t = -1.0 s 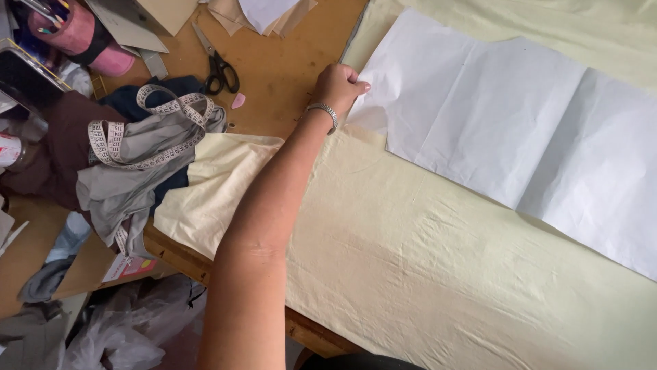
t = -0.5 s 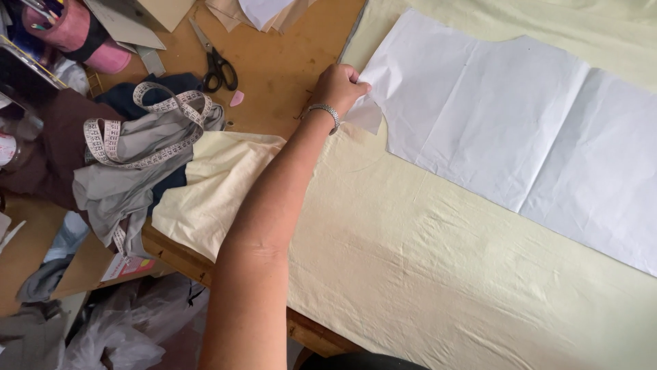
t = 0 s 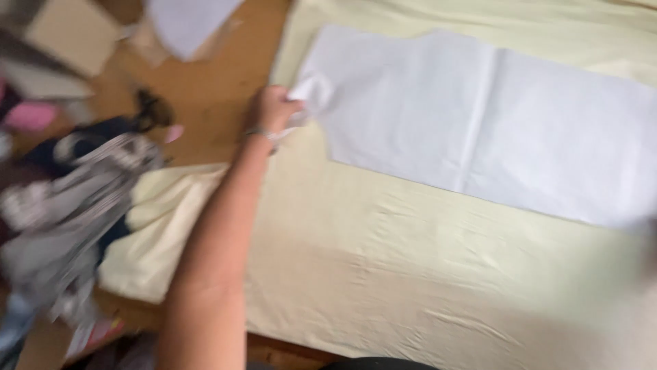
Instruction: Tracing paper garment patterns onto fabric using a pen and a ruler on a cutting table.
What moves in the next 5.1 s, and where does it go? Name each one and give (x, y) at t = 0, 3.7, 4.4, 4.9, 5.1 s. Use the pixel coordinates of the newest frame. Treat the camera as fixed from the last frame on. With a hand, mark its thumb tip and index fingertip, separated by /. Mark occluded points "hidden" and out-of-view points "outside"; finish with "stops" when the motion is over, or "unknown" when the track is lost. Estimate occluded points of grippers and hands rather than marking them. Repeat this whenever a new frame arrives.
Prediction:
white paper garment pattern: (480, 121) (484, 126) (460, 140) (456, 122) (456, 122)
dark blue pencil: hidden hidden outside (544, 71) (342, 89)
left hand: (303, 105)/(292, 110) (346, 132)/(312, 117) (356, 149)/(318, 117) (358, 138)/(317, 108) (357, 139)/(316, 106)

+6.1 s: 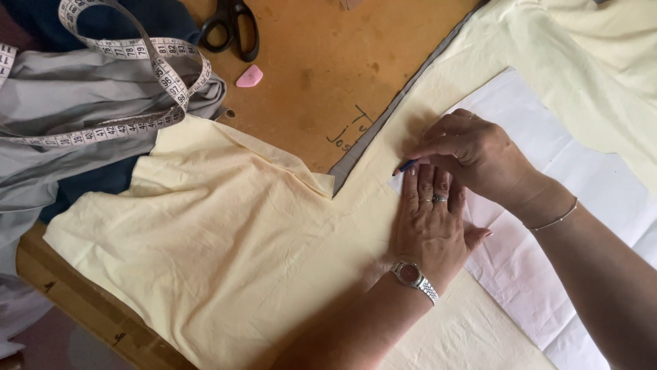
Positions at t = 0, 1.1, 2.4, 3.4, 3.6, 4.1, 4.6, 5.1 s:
dark blue pencil: (408, 165) (431, 120) (475, 97) (566, 146) (615, 264) outside outside outside
left hand: (491, 234)/(460, 177) (488, 230)/(464, 162) (491, 231)/(466, 164) (488, 233)/(466, 168) (487, 232)/(467, 168) (483, 236)/(462, 171) (476, 235)/(453, 169) (476, 236)/(454, 171)
right hand: (420, 159)/(410, 150) (443, 113)/(435, 107) (500, 97)/(484, 86) (584, 165)/(575, 150) (589, 287)/(589, 268) outside outside outside

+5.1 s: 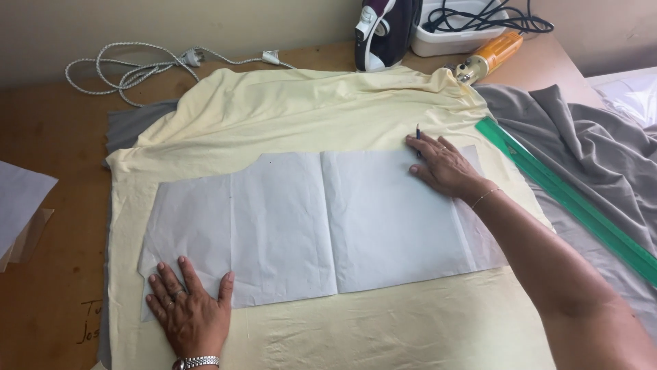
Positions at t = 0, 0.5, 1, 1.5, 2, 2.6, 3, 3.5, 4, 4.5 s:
white paper garment pattern: (323, 226) (323, 226) (318, 220) (315, 217) (317, 216) (317, 216) (312, 214) (293, 224) (298, 228) (298, 228)
dark blue pencil: (418, 133) (406, 111) (495, 165) (495, 162) (384, 186) (231, 252) (232, 257) (192, 274) (184, 269) (200, 289)
left hand: (230, 275)/(179, 260) (228, 276)/(178, 259) (233, 272)/(181, 257) (233, 272)/(181, 258) (229, 271)/(178, 258) (235, 264)/(189, 249) (180, 276)/(176, 262) (154, 297)/(154, 276) (153, 286)/(167, 271) (171, 282)/(181, 265)
right hand: (414, 166)/(411, 140) (395, 139)/(396, 116) (473, 175)/(486, 163) (471, 172)/(484, 160) (382, 215)/(381, 203) (243, 292)/(232, 266) (244, 296)/(232, 272) (208, 277)/(194, 268) (194, 269)/(185, 265) (211, 291)/(200, 287)

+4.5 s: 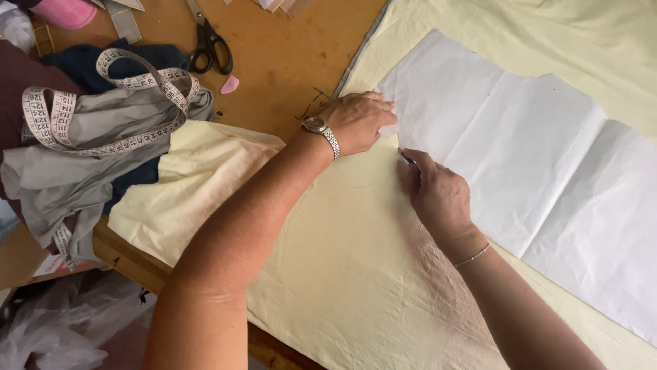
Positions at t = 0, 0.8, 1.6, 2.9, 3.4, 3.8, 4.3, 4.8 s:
dark blue pencil: (409, 158) (546, 153) (571, 128) (475, 50) (520, 75) (528, 74) (535, 77) (587, 69)
left hand: (376, 131)/(389, 122) (426, 144)/(392, 129) (523, 143)/(519, 91) (515, 144)/(493, 78) (524, 143)/(503, 82) stops
right hand: (417, 167)/(410, 156) (512, 192)/(528, 160) (563, 148)/(558, 137) (486, 59)/(479, 50) (536, 82)/(529, 70) (544, 84)/(539, 72) (545, 85)/(541, 74) (592, 82)/(594, 73)

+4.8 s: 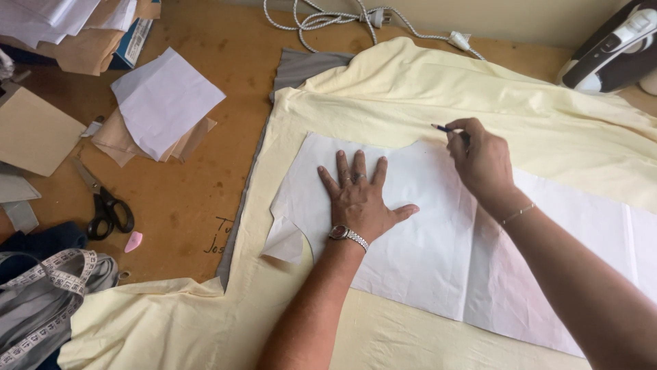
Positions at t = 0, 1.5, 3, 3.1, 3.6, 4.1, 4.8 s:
dark blue pencil: (445, 128) (444, 145) (560, 187) (571, 190) (618, 205) outside (649, 198)
left hand: (414, 208)/(381, 160) (483, 223)/(444, 162) (484, 222)/(452, 167) stops
right hand: (453, 137)/(451, 129) (451, 150)/(447, 143) (576, 196)/(569, 188) (588, 199)/(579, 192) (639, 217)/(632, 208) outside outside/(650, 206)

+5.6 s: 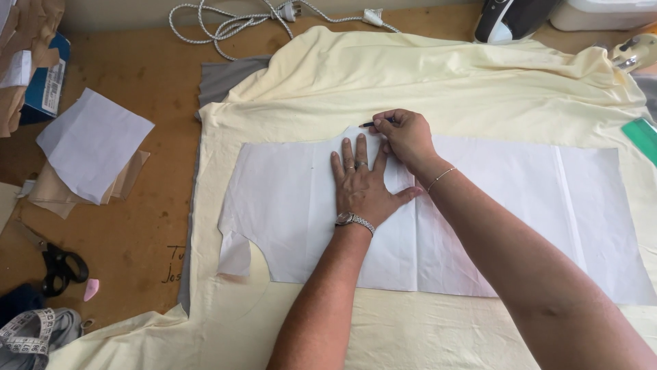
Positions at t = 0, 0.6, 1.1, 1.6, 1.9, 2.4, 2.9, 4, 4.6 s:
dark blue pencil: (370, 124) (390, 127) (470, 136) (548, 146) (591, 151) outside (639, 246) outside outside
green plastic ruler: (643, 140) (643, 140) (643, 140) (643, 140) (643, 140) (643, 140) (643, 140) outside outside
left hand: (420, 193)/(385, 143) (421, 193)/(386, 144) (420, 192)/(386, 145) (421, 193)/(386, 146) (420, 193)/(386, 146) (416, 195)/(389, 146) (424, 198)/(389, 152) (618, 264)/(608, 201) (634, 274)/(624, 211)
right hand: (377, 123)/(374, 120) (396, 128)/(395, 124) (480, 139)/(477, 135) (561, 150)/(558, 144) (605, 156)/(603, 150) outside (647, 292)/(625, 259) outside outside

